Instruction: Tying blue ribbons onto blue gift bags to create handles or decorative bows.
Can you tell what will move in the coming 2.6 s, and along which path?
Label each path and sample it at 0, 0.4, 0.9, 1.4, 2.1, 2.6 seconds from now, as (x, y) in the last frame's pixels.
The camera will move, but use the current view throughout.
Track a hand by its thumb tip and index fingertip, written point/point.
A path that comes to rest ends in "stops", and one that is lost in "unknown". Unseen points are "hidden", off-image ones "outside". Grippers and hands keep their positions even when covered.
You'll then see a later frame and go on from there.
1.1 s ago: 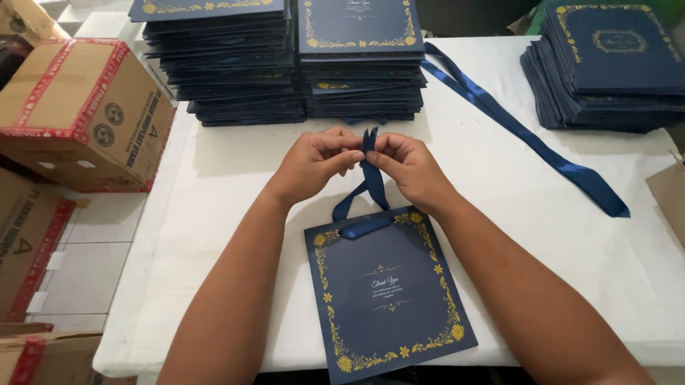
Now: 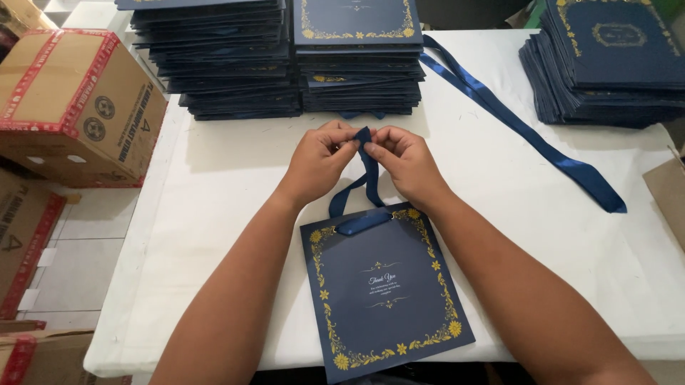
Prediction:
navy gift bag with gold floral border: (385, 289) (385, 289) (385, 289) (382, 272) (371, 227) (364, 248)
blue satin ribbon handle: (369, 173) (372, 173) (368, 173) (368, 165) (357, 158) (343, 173)
left hand: (359, 140)/(371, 127) (360, 152)/(366, 134) (367, 137)/(367, 138) (334, 108)/(346, 106) (351, 170)/(353, 93) (337, 161)/(334, 104)
right hand: (367, 144)/(365, 150) (365, 151)/(365, 154) (354, 164)/(363, 141) (366, 148)/(368, 146) (354, 153)/(361, 164) (351, 163)/(353, 172)

